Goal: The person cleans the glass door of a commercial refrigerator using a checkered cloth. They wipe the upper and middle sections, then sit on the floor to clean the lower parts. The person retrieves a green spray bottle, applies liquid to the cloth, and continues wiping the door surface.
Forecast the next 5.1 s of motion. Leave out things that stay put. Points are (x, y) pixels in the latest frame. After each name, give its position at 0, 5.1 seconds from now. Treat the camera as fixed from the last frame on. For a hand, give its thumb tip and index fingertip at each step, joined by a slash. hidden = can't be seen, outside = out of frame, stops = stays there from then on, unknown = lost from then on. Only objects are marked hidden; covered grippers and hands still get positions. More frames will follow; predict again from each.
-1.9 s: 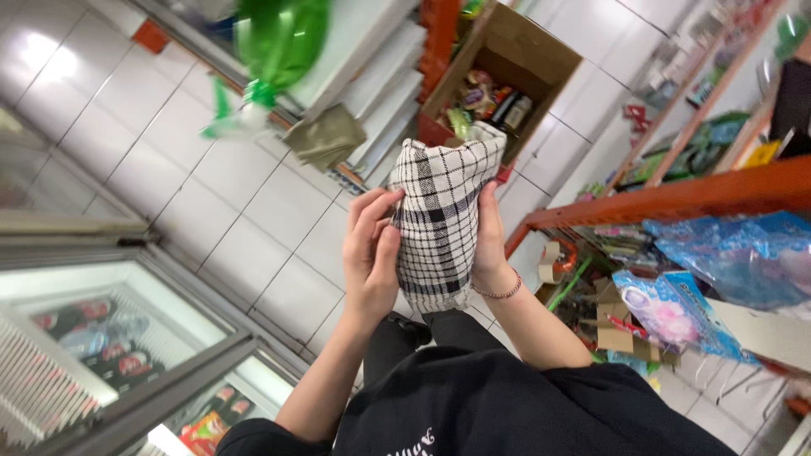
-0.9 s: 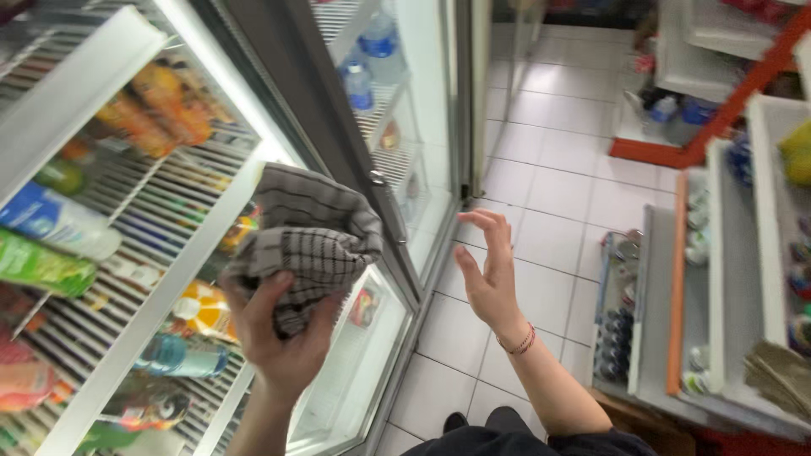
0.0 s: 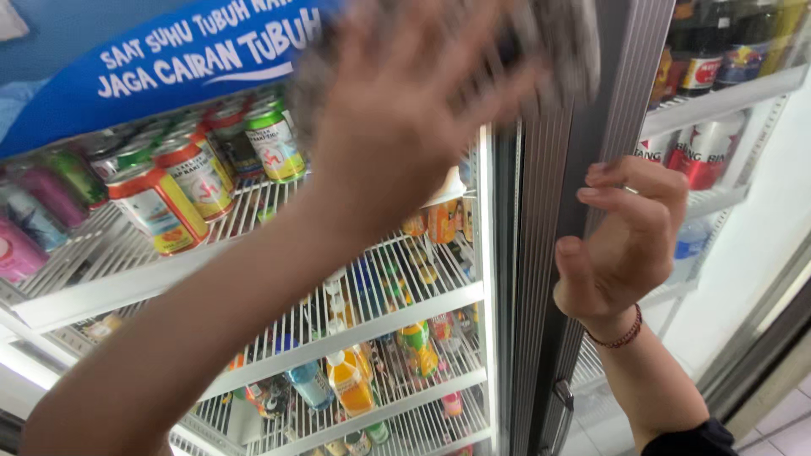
left hand: (448, 122)/(494, 93) (384, 274)/(409, 241)

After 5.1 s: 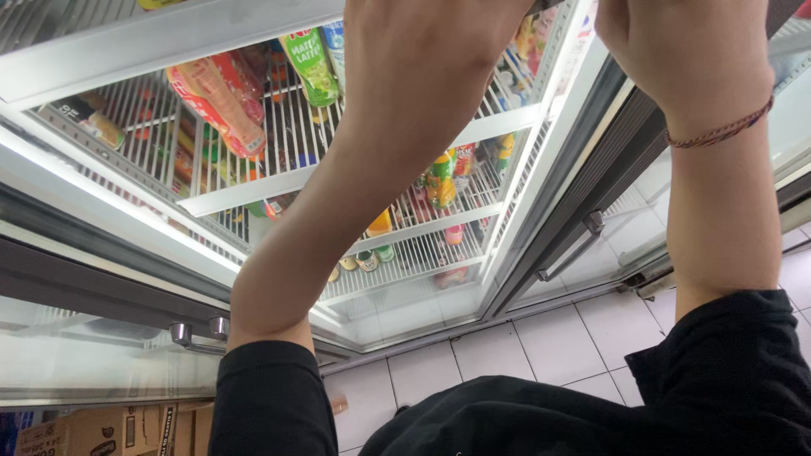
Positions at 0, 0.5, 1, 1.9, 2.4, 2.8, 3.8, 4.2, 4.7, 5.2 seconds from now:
black and white checkered cloth: hidden (496, 207) (603, 80) (470, 161) (367, 290) (199, 272) (188, 309) (279, 321) (266, 293) (335, 323)
left hand: (479, 52)/outside (490, 251)/(508, 231) (614, 118)/(653, 90) (441, 206)/(459, 188) (356, 310)/(358, 304) (168, 278)/(173, 267) (189, 327)/(161, 305) (286, 336)/(282, 325) (312, 301)/(285, 285) (357, 331)/(333, 319)

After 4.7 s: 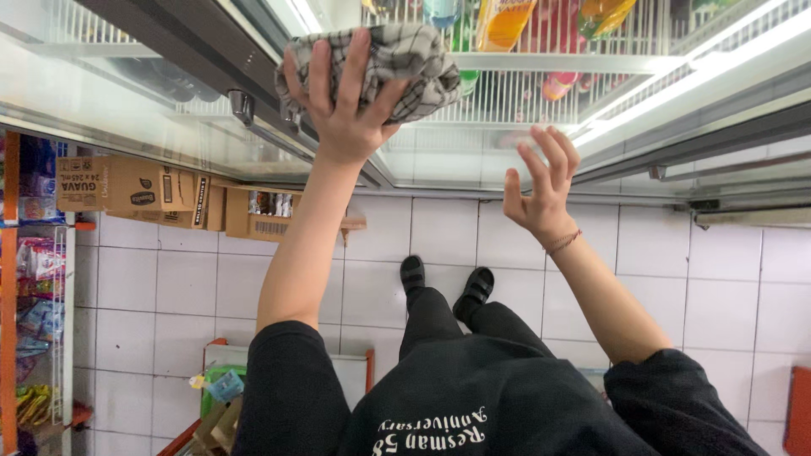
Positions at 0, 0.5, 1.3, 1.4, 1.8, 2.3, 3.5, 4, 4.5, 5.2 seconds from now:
black and white checkered cloth: (374, 73) (406, 145) (474, 162) (455, 133) (556, 157) (661, 134) (538, 141) (474, 178) (470, 175) (406, 173)
left hand: (427, 107)/(410, 69) (426, 163)/(406, 140) (487, 165)/(502, 164) (462, 139)/(473, 134) (557, 163)/(579, 171) (633, 150)/(662, 158) (539, 160)/(561, 169) (479, 188)/(488, 188) (468, 185)/(481, 184) (418, 176)/(402, 173)
right hand: (516, 167)/(518, 147) (526, 173)/(528, 166) (564, 181)/(576, 178) (572, 180)/(585, 176) (595, 184)/(613, 179) (599, 190)/(630, 201) (549, 208)/(574, 206) (525, 209)/(545, 203) (497, 206)/(508, 196) (464, 208)/(466, 198)

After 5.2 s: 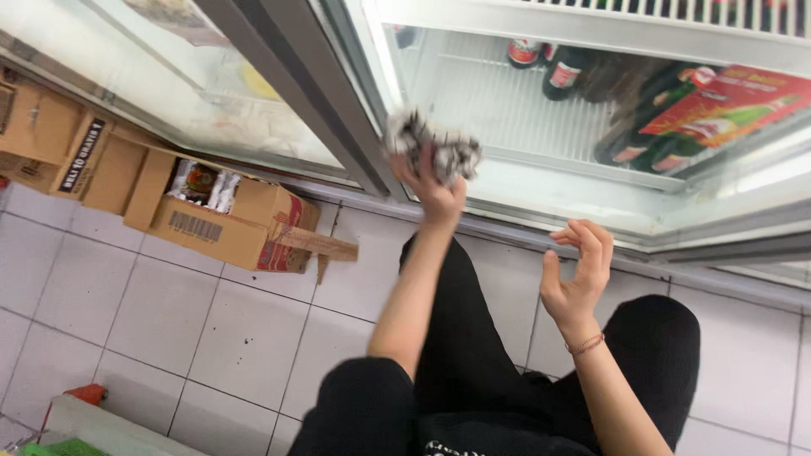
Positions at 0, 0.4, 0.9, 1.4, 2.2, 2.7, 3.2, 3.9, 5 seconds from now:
black and white checkered cloth: (433, 147) (387, 95) (420, 199) (432, 125) (565, 128) (550, 219) (699, 237) (777, 239) (582, 246)
left hand: (458, 161)/(423, 141) (434, 99)/(373, 83) (426, 191)/(401, 204) (482, 149)/(430, 130) (598, 156)/(633, 154) (545, 238)/(570, 234) (683, 248)/(739, 252) (750, 237)/outside (581, 258)/(604, 258)
right hand: (554, 249)/(570, 222) (509, 249)/(512, 220) (511, 264)/(512, 237) (535, 266)/(540, 239) (596, 292)/(613, 269) (665, 316)/(689, 302) (683, 342)/(706, 329) (688, 344)/(711, 331) (679, 362)/(698, 345)

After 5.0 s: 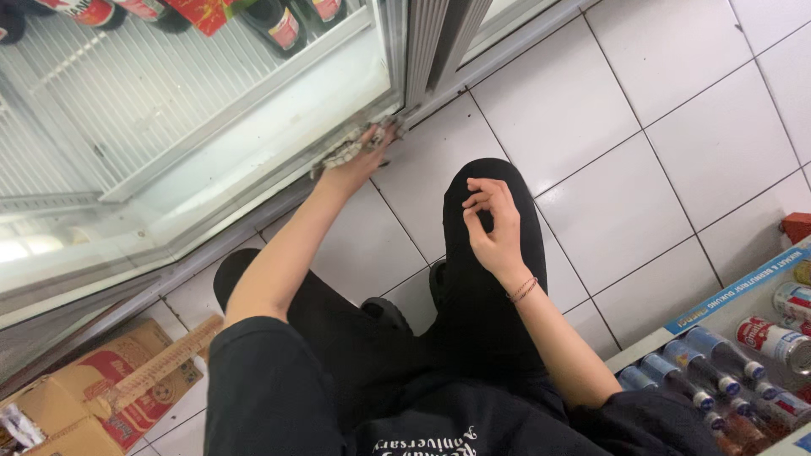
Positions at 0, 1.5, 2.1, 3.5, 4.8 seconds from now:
black and white checkered cloth: (355, 148) (178, 260) (262, 271) hidden hidden
left hand: (364, 160)/(383, 139) (173, 255)/(172, 253) (244, 280)/(245, 249) unknown
right hand: (470, 211)/(468, 187) (237, 293)/(206, 284) (279, 244)/(267, 201) unknown

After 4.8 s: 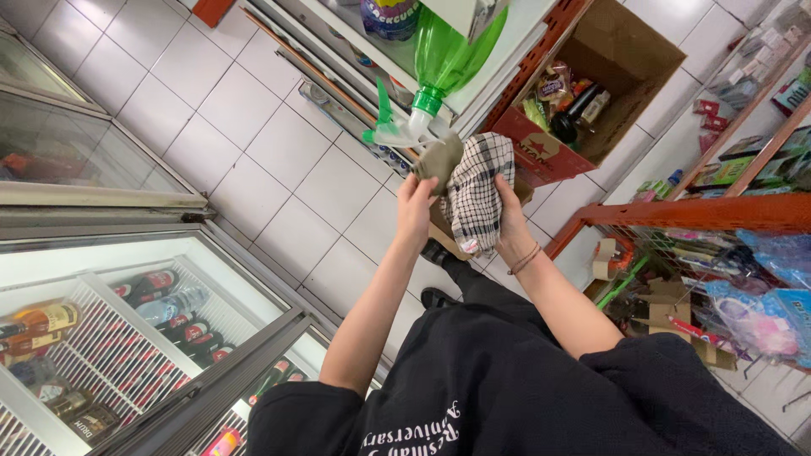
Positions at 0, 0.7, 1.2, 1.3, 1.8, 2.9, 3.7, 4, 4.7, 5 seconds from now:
black and white checkered cloth: (479, 190) (499, 195) (431, 191) (377, 197) (126, 275) outside outside outside outside outside
olive green cloth: (438, 162) (455, 206) (368, 202) (303, 218) (13, 339) outside outside outside outside outside
green spray bottle: (444, 63) (454, 64) (297, 253) (267, 305) outside hidden outside outside outside (73, 283)
left hand: (433, 179)/(437, 171) (398, 148)/(416, 153) (213, 340)/(209, 324) (179, 363)/(190, 353) outside unknown
right hand: (496, 175)/(474, 176) (508, 171)/(465, 167) (404, 163)/(374, 177) (352, 168)/(321, 186) (94, 259)/(79, 301) outside outside outside outside outside

